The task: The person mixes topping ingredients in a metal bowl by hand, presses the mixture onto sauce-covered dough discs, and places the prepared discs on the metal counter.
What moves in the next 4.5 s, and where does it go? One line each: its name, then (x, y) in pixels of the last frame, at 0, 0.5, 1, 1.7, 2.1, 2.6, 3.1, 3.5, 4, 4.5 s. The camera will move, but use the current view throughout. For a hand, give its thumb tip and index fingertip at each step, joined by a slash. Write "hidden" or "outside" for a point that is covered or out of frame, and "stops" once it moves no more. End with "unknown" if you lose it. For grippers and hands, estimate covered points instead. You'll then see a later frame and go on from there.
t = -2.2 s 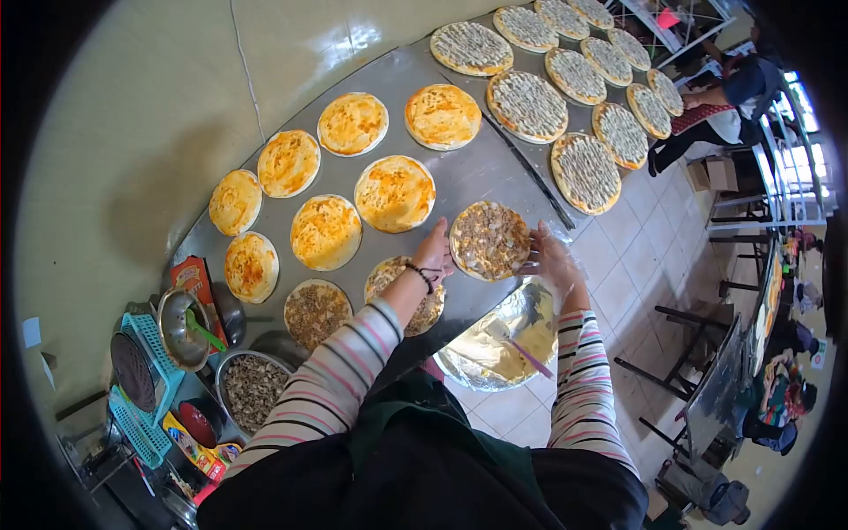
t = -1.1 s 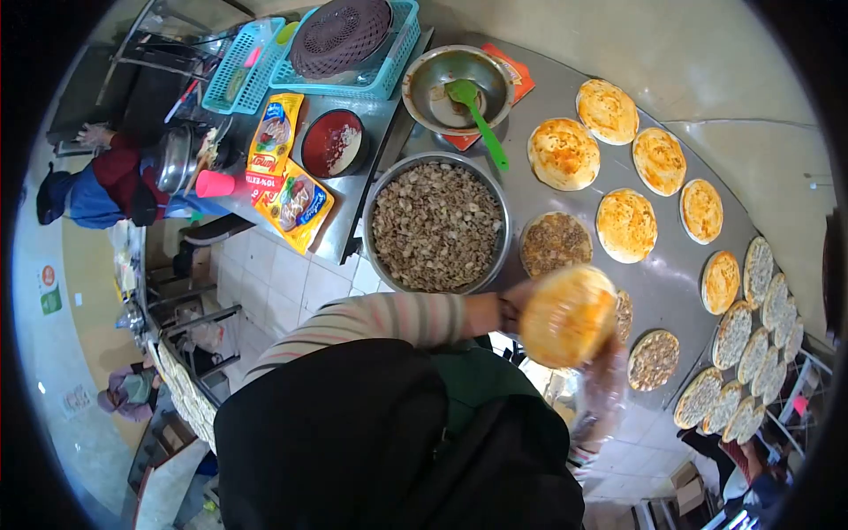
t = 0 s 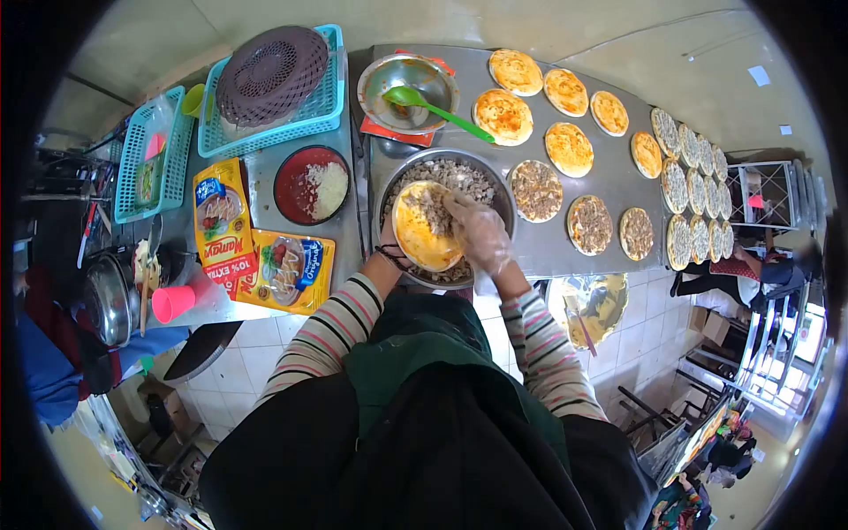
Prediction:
sauce-covered dough disc: (428, 225) (432, 213) (430, 201) (434, 208) (436, 217) (430, 207) (441, 215) (435, 208) hidden hidden
left hand: (404, 202)/(428, 197) (410, 191)/(435, 185) (406, 184)/(432, 176) (407, 188)/(433, 179) (412, 191)/(439, 184) (403, 187)/(430, 179) (411, 191)/(439, 184) (402, 189)/(432, 180) unknown
right hand: (447, 228)/(442, 205) (436, 212)/(428, 195) (450, 216)/(444, 205) (428, 197)/(424, 186) (443, 193)/(442, 179) (430, 226)/(425, 217) (447, 193)/(445, 181) (433, 227)/(426, 215) (471, 199)/(468, 187) (458, 214)/(452, 203)

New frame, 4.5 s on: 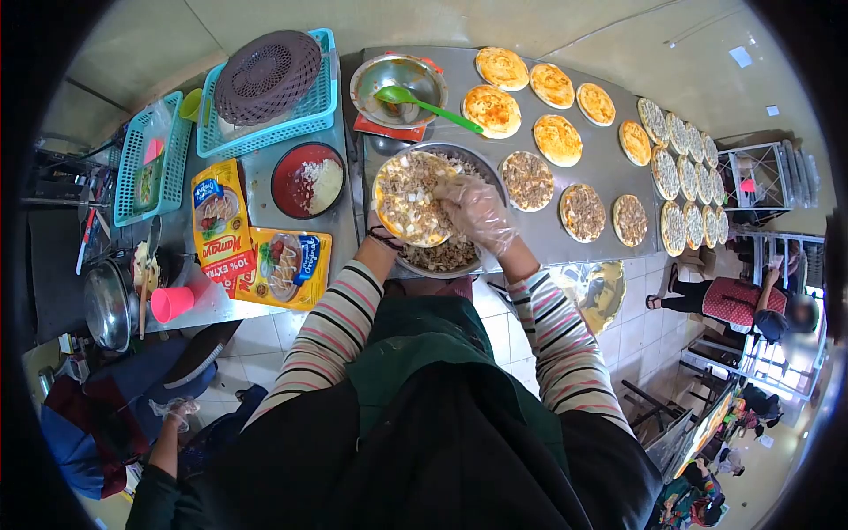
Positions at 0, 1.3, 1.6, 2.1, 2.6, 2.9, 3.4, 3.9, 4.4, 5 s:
sauce-covered dough disc: hidden hidden hidden hidden hidden (398, 183) (578, 175) (603, 173) stops
sauce-covered dough disc: (635, 143) (635, 143) (635, 143) (635, 143) (635, 143) (635, 143) (635, 143) (635, 143) (637, 151) (464, 222)
right hand: (451, 200)/(445, 190) (448, 178)/(445, 169) (444, 204)/(441, 196) (476, 175)/(471, 165) (450, 212)/(446, 204) (482, 205)/(483, 188) (629, 177)/(609, 174) (648, 159)/(634, 167) (648, 158)/(653, 150) (520, 192)/(504, 180)

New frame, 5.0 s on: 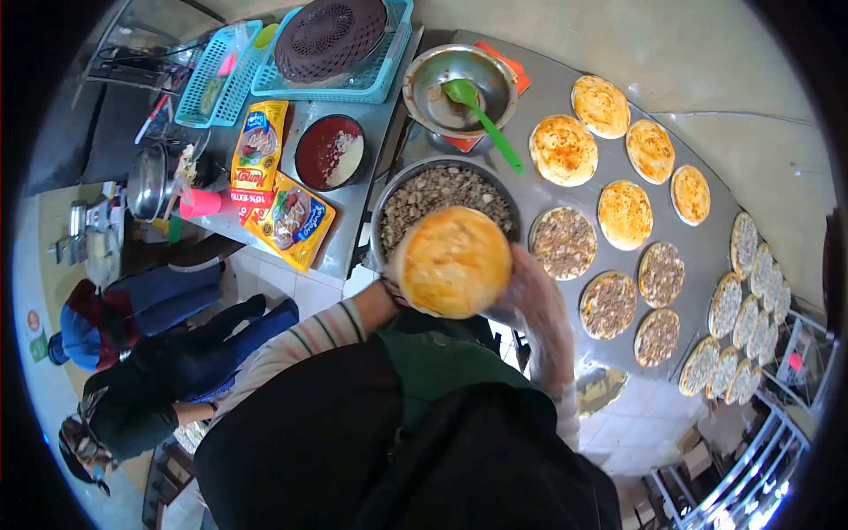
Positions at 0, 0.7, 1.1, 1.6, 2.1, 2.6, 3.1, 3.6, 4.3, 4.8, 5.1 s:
sauce-covered dough disc: (454, 262) (387, 234) (418, 237) hidden hidden hidden (427, 229) (429, 233) (429, 212) (426, 216) (433, 226)
left hand: (423, 226)/(463, 231) (360, 203)/(390, 205) (406, 208)/(429, 207) unknown
right hand: (512, 267)/(511, 242) (451, 240)/(453, 231) (432, 247)/(428, 221) (415, 246)/(411, 230) (415, 230)/(419, 216) (412, 217)/(411, 203) (433, 207)/(438, 199) (443, 204)/(446, 198) (416, 257)/(407, 238) (447, 232)/(449, 221) (450, 212)/(452, 197)

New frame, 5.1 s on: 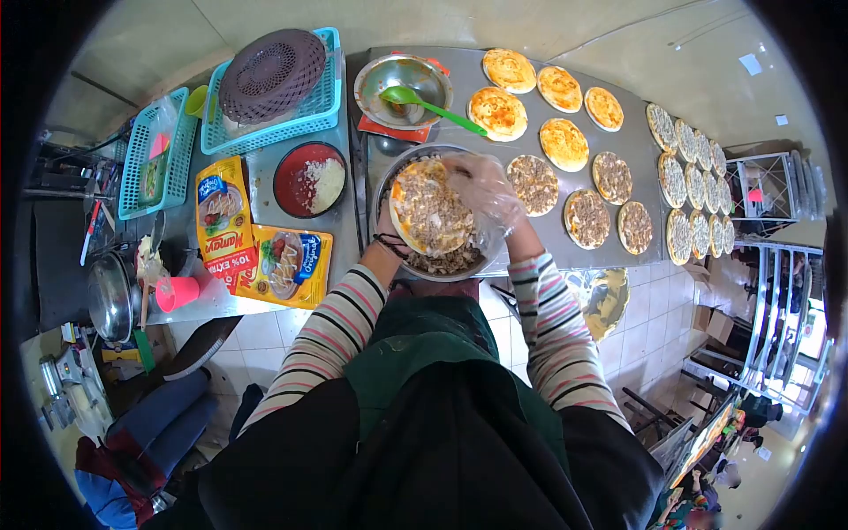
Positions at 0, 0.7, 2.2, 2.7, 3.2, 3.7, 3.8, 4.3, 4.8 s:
sauce-covered dough disc: (432, 207) (435, 214) (404, 194) (409, 196) (416, 206) (422, 200) (490, 193) (621, 177) (648, 169)
left hand: (395, 187)/(421, 179) (408, 187)/(433, 180) (364, 178)/(393, 166) (371, 179)/(400, 167) (365, 190)/(398, 177) (386, 180)/(409, 170) (437, 181)/(458, 175) (597, 145)/(591, 147) (537, 125)/(536, 134)
right hand: (453, 179)/(448, 168) (431, 183)/(428, 178) (462, 214)/(455, 211) (445, 209)/(440, 199) (446, 166)/(442, 162) (529, 178)/(494, 182) (556, 182)/(509, 181) (606, 164)/(571, 169) (683, 184)/(658, 167)

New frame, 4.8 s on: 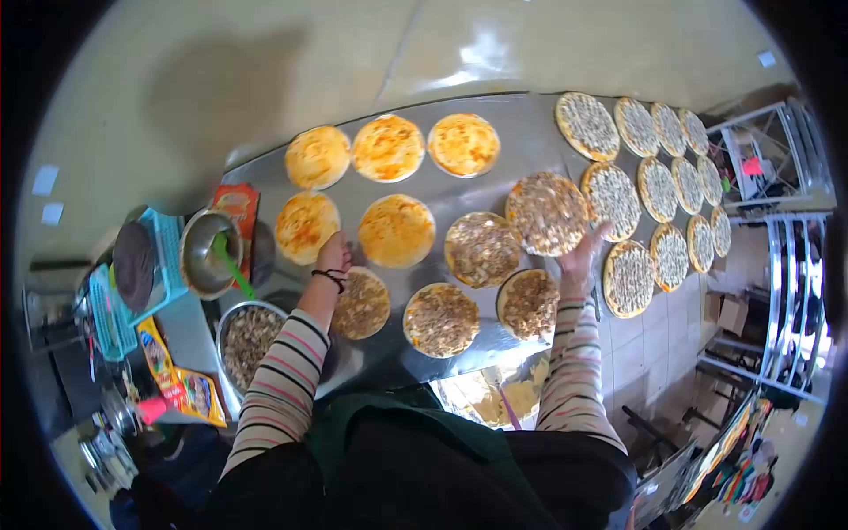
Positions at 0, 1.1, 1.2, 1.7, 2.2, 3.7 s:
sauce-covered dough disc: (547, 213) (524, 191) stops
sauce-covered dough disc: (398, 231) (381, 239) (329, 281) (166, 392) (225, 384) (244, 362)
left hand: (343, 228)/(342, 242) (337, 221)/(372, 212) (280, 259)/(315, 245) (150, 383)/(153, 369) (206, 369)/(215, 360) (228, 344)/(237, 337)
right hand: (609, 224)/(567, 204) (555, 353)/(529, 334) (487, 384)/(464, 368) (245, 390)/(241, 363) (267, 376)/(267, 357) (233, 363)/(228, 353)

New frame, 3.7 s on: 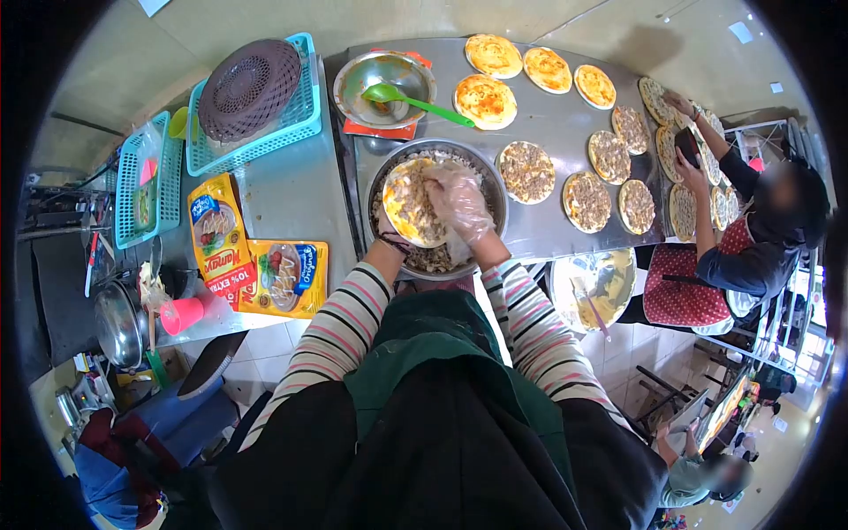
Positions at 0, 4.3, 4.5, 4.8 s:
sauce-covered dough disc: (419, 203) hidden hidden (421, 222)
right hand: (433, 186)/(428, 174) (430, 186)/(428, 178) (421, 190)/(418, 183) (412, 196)/(411, 190)

